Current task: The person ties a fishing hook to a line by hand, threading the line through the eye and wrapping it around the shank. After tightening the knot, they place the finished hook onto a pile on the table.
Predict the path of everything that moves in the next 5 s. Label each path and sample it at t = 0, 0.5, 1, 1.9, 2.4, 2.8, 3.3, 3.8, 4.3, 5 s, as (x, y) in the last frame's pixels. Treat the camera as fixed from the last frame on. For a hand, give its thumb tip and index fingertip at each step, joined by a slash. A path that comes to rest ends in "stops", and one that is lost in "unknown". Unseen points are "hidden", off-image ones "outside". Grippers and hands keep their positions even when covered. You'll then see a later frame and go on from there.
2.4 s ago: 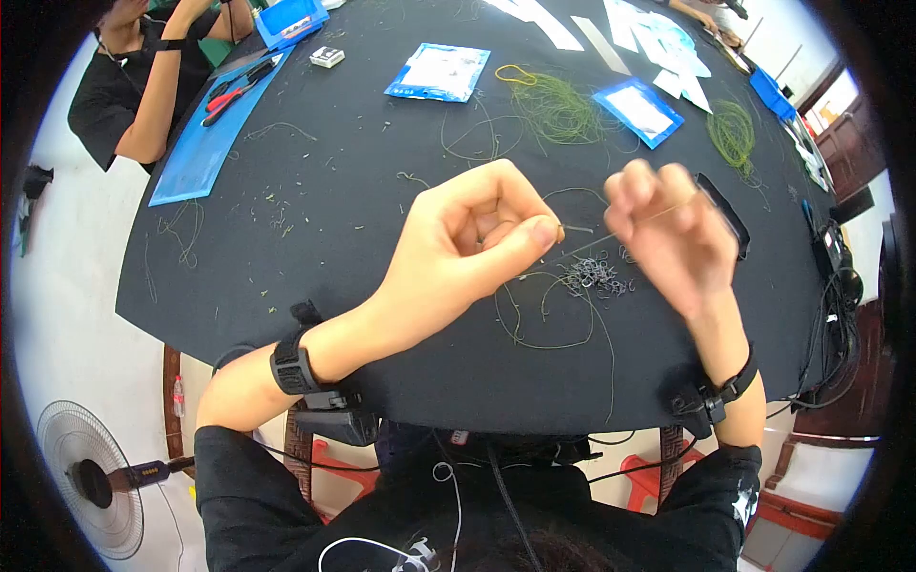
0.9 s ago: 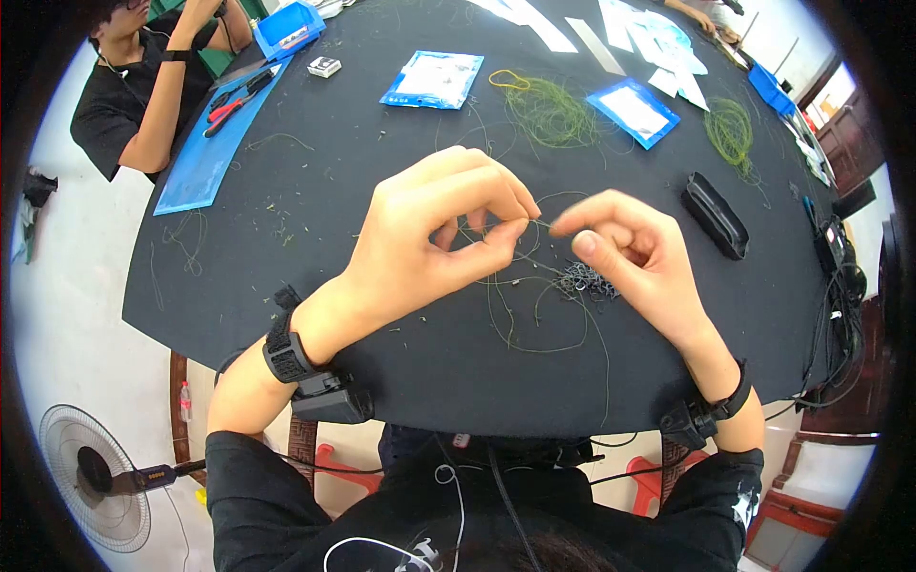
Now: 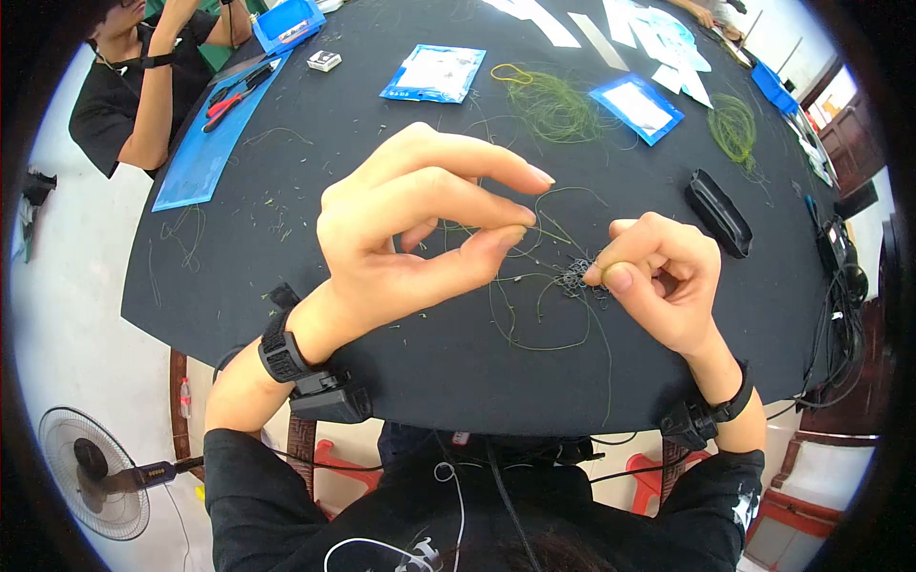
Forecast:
small fishing hook: (535, 225) (537, 228) (537, 222) (553, 252) (555, 241) (555, 255) (569, 296) (555, 245) (558, 273) (551, 244)
green fishing line strand: (564, 243) (563, 247) (552, 238) (580, 253) (570, 246) (551, 274) (577, 277) (547, 269) (558, 281) (565, 251)
left hand: (492, 232)/(498, 216) (492, 232)/(501, 222) (505, 226)/(511, 220) (512, 260)/(524, 257) (516, 251)/(531, 245) (515, 261)/(529, 253) (524, 297)/(539, 289) (517, 254)/(529, 245) (524, 282)/(534, 265) (510, 253)/(532, 241)
right hand: (602, 266)/(597, 271) (596, 272)/(592, 277) (576, 271)/(577, 270) (615, 256)/(614, 242) (555, 305)/(560, 296) (562, 316)/(559, 305) (571, 255)/(584, 252) (553, 315)/(556, 301) (575, 299)/(581, 285) (552, 310)/(564, 307)

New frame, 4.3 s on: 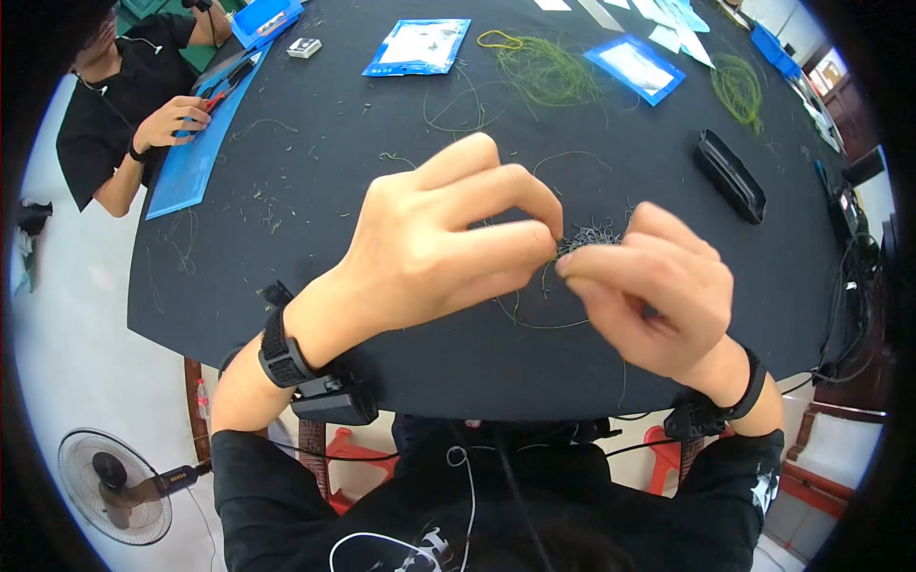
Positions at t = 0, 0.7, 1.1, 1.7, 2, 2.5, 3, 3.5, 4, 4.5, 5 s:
small fishing hook: (558, 246) (548, 214) (548, 215) (548, 217) (553, 223) (563, 249) (565, 260) (565, 255) (565, 251) (584, 284) (575, 264)
green fishing line strand: (558, 256) (564, 221) (556, 269) (543, 249) (547, 256) (579, 278) (569, 297) (603, 256) (546, 281) (587, 270) (572, 263)
left hand: (521, 258)/(531, 239) (502, 227)/(524, 211) (516, 263)/(525, 254) (508, 228)/(519, 216) (509, 232)/(524, 217) (508, 258)/(536, 244) (506, 259)/(537, 253) (520, 294)/(543, 304) (516, 257)/(539, 244) (529, 278)/(552, 272) (528, 258)/(546, 243)
right hand: (580, 275)/(584, 260) (554, 288)/(568, 285) (575, 284)/(568, 278) (542, 304)/(556, 296) (553, 307)/(552, 302) (608, 296)/(587, 298) (583, 332)/(564, 332) (620, 238)/(606, 232) (553, 315)/(554, 304) (588, 243)/(593, 232) (581, 286)/(573, 278)

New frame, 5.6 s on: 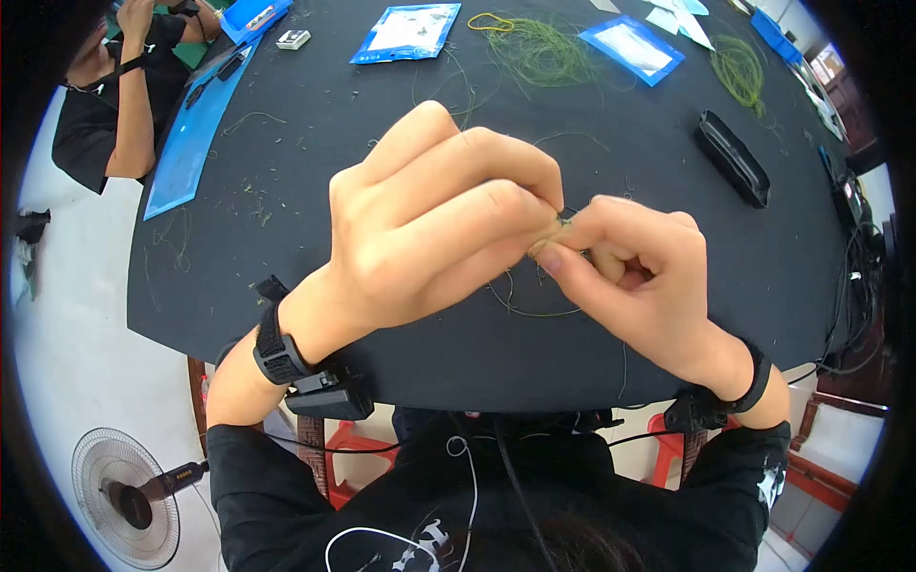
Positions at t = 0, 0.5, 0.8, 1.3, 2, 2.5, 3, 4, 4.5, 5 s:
small fishing hook: (563, 222) (572, 244) (578, 241) (576, 215) (463, 77) hidden hidden (551, 198) (548, 196) (544, 194)
green fishing line strand: (551, 236) (581, 231) (580, 227) (593, 224) (475, 174) (466, 206) (589, 139) (547, 208) (610, 178) (559, 196)
left hand: (519, 225)/(536, 211) (527, 242)/(544, 231) (529, 246)/(552, 231) (535, 225)/(528, 214) (443, 81)/(462, 78) (412, 93)/(445, 93) (509, 211)/(521, 207) (523, 212)/(533, 199) (543, 311)/(538, 304) (519, 209)/(514, 207)
right hand: (555, 263)/(577, 260) (600, 214)/(591, 212) (574, 192)/(574, 206) (532, 242)/(539, 260) (511, 275)/(529, 268) (540, 198)/(535, 246) (647, 101)/(634, 69) (560, 208)/(548, 203) (646, 128)/(637, 148) (683, 79)/(661, 79)

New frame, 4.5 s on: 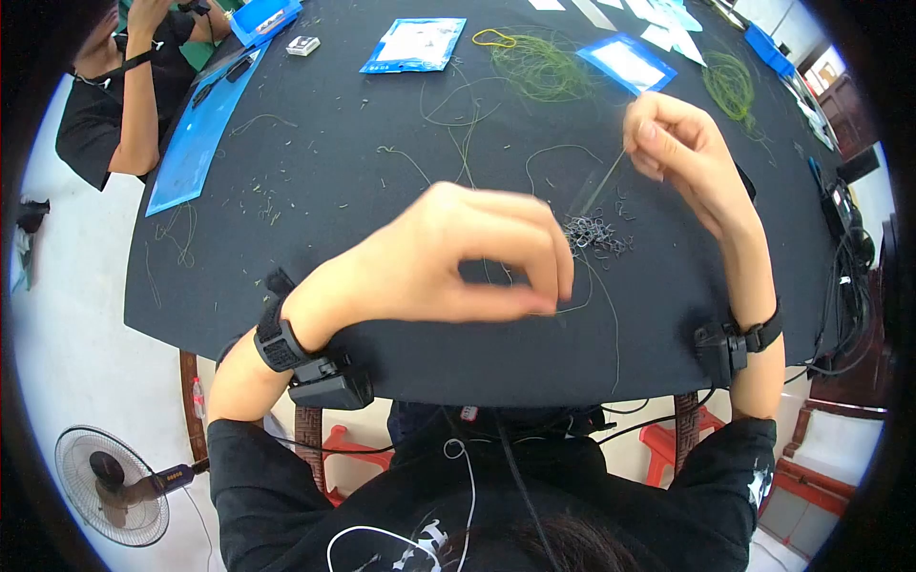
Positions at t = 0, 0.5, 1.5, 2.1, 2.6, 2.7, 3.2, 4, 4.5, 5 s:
small fishing hook: (546, 201) (543, 199) hidden (360, 39) (537, 180) (544, 203) (557, 239) hidden hidden (568, 242)
green fishing line strand: (601, 186) (556, 202) (542, 84) (553, 41) (550, 187) (549, 207) (562, 242) (564, 333) (560, 314) (544, 240)
left hand: (541, 304)/(537, 296) (521, 212)/(516, 210) (437, 97)/(434, 91) (345, 48)/(347, 43) (508, 192)/(499, 167) (515, 213)/(506, 180) (530, 257)/(524, 218) (549, 335)/(541, 300) (550, 340)/(519, 259) (537, 214)/(534, 191)
right hand: (634, 141)/(626, 159) (668, 97)/(649, 97) (661, 100)/(657, 96) (734, 80)/(734, 83) (656, 158)/(608, 126) (614, 207)/(573, 175) (578, 246)/(574, 230) (553, 317)/(570, 305) (546, 328)/(563, 291) (578, 247)/(589, 227)

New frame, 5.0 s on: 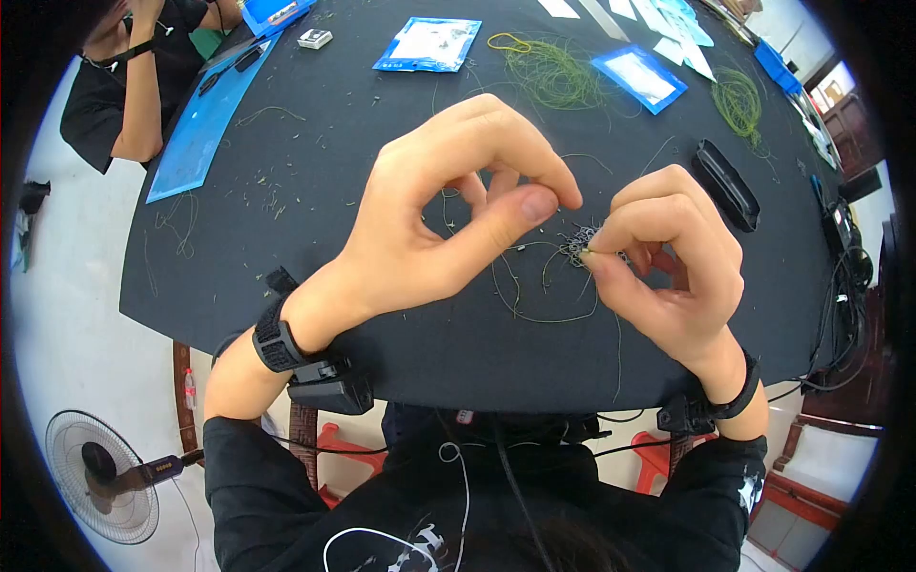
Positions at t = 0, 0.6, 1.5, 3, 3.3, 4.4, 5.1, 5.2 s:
small fishing hook: (584, 252) (574, 235) (580, 223) hidden hidden hidden (591, 242) (586, 233)
green fishing line strand: (561, 249) (563, 249) (570, 249) (723, 241) (726, 244) (678, 210) (673, 206) (673, 205)
left hand: (557, 222)/(553, 199) (541, 238)/(556, 218) (558, 225)/(552, 222) (621, 218)/(643, 203) (623, 206)/(638, 200) (560, 236)/(570, 226) (557, 248)/(584, 201) (560, 244)/(581, 166)
right hand: (592, 256)/(606, 238) (590, 240)/(597, 225) (600, 227)/(607, 214) (872, 183)/(865, 177) unknown

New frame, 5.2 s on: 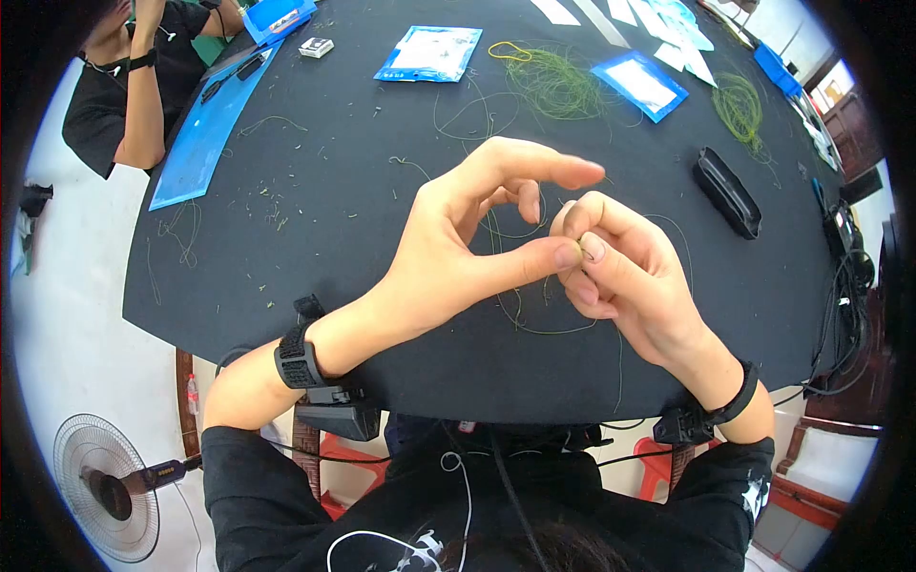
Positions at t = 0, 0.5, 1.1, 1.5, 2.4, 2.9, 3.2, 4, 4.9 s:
small fishing hook: (584, 250) (584, 238) (583, 224) (578, 229) (578, 230) (577, 242) (564, 235) (579, 250) (568, 238)
green fishing line strand: (670, 222) (566, 259) (569, 227) (560, 235) (568, 239) (570, 244) (554, 262) (564, 247) (558, 255)
left hand: (559, 260)/(579, 183) (564, 232)/(574, 174) (557, 223)/(569, 237) (536, 225)/(566, 236) (545, 231)/(547, 226) (545, 241)/(543, 233) (545, 241)/(544, 238) (550, 236)/(556, 240) (546, 243)/(542, 232)
right hand: (590, 236)/(568, 246) (589, 230)/(580, 230) (592, 227)/(599, 216) (588, 230)/(596, 218) (591, 236)/(599, 226) (592, 247)/(599, 236) (567, 260)/(579, 228) (590, 255)/(596, 240) (584, 252)/(596, 240)

